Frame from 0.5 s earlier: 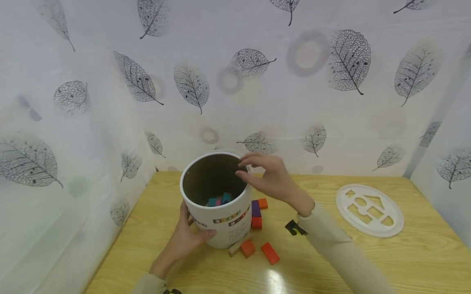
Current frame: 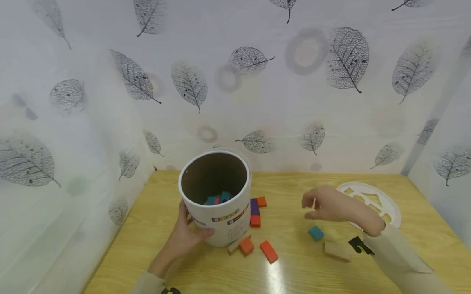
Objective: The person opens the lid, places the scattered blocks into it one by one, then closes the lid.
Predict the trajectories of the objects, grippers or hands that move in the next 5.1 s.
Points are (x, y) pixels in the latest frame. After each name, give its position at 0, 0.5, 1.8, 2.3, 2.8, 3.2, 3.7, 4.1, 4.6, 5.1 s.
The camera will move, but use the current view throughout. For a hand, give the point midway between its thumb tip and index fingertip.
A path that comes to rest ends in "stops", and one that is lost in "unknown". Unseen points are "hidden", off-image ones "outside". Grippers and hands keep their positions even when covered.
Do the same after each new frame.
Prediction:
natural wood rectangular block: (337, 252) hidden (294, 209) (298, 185) (295, 171) (258, 157) (228, 158) (223, 159) hidden hidden

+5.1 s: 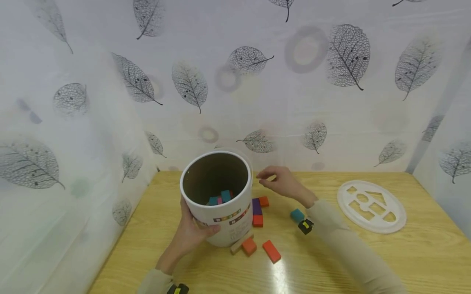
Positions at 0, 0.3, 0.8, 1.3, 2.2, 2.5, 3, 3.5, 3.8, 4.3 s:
purple rectangular block: (257, 207) (257, 206) (283, 217) (278, 219) (281, 209) (281, 200) (288, 175) (268, 167) (241, 164) (218, 169)
orange square block: (263, 201) (265, 202) hidden hidden hidden (288, 211) stops
right hand: (258, 181) (262, 206) (283, 222) (271, 221) (280, 211) (285, 204) (295, 180) (275, 172) (248, 169) (224, 174)

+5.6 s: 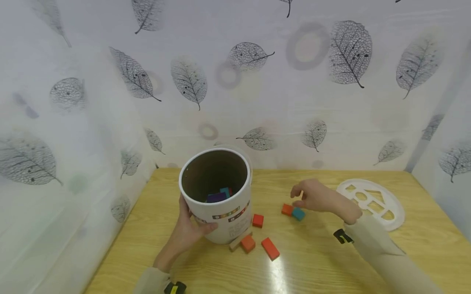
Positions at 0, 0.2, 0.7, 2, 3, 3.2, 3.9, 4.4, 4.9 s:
teal square block: (298, 214) (298, 212) (299, 213) (292, 181) (238, 155) (227, 157) (222, 159) hidden hidden
right hand: (291, 201) (295, 213) (297, 219) (294, 186) (240, 160) (229, 163) (222, 165) (233, 160) (272, 184)

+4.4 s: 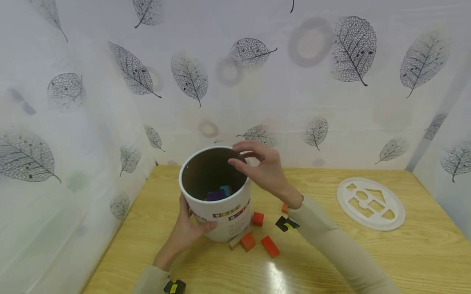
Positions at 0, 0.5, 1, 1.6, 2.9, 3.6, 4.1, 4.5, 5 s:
orange square block: (286, 208) (286, 208) (287, 206) (287, 202) (282, 165) (230, 158) (223, 159) (225, 171) hidden
right hand: (234, 158) (273, 182) (284, 211) (283, 207) (282, 172) (228, 166) (222, 165) (223, 166) (239, 163)

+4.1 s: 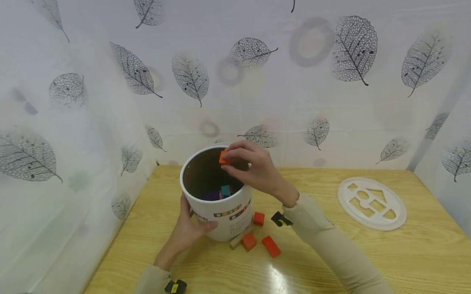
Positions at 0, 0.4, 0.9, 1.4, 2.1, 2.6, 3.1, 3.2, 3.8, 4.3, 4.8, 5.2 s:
orange square block: (224, 158) (226, 171) hidden hidden hidden hidden hidden hidden hidden hidden hidden hidden
red-orange rectangular block: (272, 247) (272, 247) (272, 247) (272, 247) (271, 246) (273, 243) (274, 241) (274, 241) (269, 219) (283, 189) (290, 181) (274, 176)
right hand: (223, 165) (224, 166) (240, 163) (259, 207) (268, 256) (273, 251) (272, 252) (272, 253) (269, 225) (282, 196) (290, 189) (274, 184)

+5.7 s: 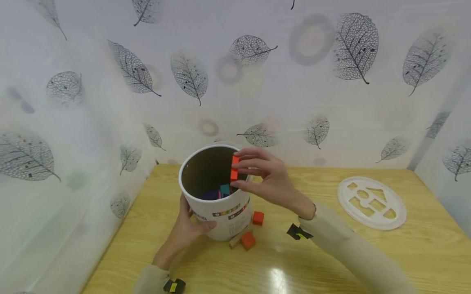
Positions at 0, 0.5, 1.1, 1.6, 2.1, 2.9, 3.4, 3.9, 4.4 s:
red-orange rectangular block: (235, 170) (216, 162) (216, 161) (226, 176) (234, 188) stops
red square block: (258, 218) (258, 218) (258, 218) (258, 218) (258, 218) (273, 216) (277, 216) (291, 184) (265, 157)
right hand: (235, 179) (214, 171) (215, 171) (227, 162) (263, 180) (272, 219) (277, 220) (289, 191) (261, 164)

